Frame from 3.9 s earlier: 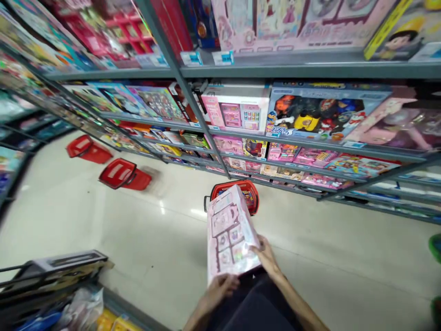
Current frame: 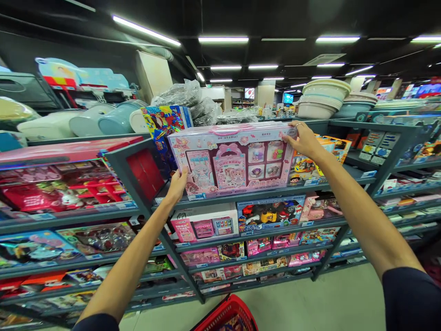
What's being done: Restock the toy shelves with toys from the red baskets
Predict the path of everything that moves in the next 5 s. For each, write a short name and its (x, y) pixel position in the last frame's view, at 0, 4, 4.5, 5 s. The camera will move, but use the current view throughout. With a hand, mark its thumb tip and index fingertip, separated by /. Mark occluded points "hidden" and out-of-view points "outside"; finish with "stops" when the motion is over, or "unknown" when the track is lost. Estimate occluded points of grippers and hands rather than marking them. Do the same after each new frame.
large pink toy set box: (232, 163) hidden (253, 161) (253, 161)
blue and yellow toy sword box: (231, 325) outside outside outside
left hand: (187, 165)/(191, 166) outside outside outside
right hand: (284, 137)/(287, 124) outside outside outside/(202, 327)

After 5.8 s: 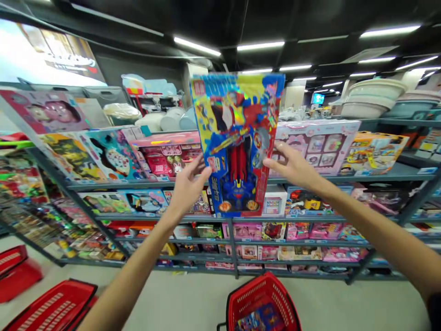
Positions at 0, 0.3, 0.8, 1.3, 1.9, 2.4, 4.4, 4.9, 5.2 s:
blue and yellow toy sword box: (236, 147) (234, 94) (239, 116) (240, 118) (240, 120) (240, 129) (241, 141) stops
left hand: (213, 169)/(211, 157) (223, 108)/(216, 108) (223, 114)/(217, 102) (225, 117)/(219, 97) (227, 119)/(221, 101) unknown
right hand: (263, 162)/(261, 144) (255, 112)/(257, 94) (247, 118)/(247, 108) (240, 97)/(248, 69) (242, 98)/(252, 70) (243, 112)/(253, 84) (247, 114)/(250, 110) (247, 115)/(250, 107) (245, 115)/(249, 106)

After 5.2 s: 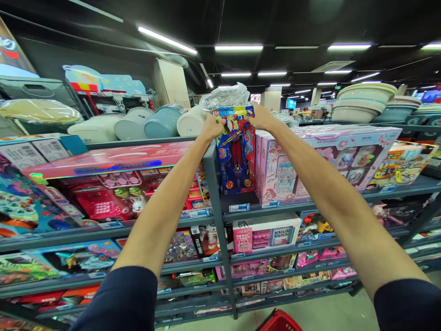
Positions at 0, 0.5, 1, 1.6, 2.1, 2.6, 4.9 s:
blue and yellow toy sword box: hidden outside outside outside outside outside (301, 141)
right hand: (243, 118)/(248, 106) (249, 209)/(246, 203) (249, 205)/(248, 208) (270, 266)/(266, 260) outside unknown

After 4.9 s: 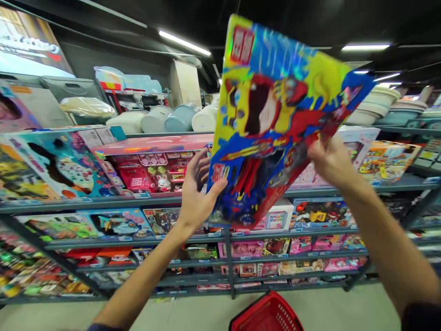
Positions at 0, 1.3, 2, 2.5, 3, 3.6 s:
blue and yellow toy sword box: (272, 129) (250, 122) (242, 146) stops
left hand: (224, 180)/(200, 150) (231, 147)/(225, 126) (232, 123)/(224, 101) (235, 128)/(228, 103) (233, 128)/(227, 105) (235, 149)/(234, 140)

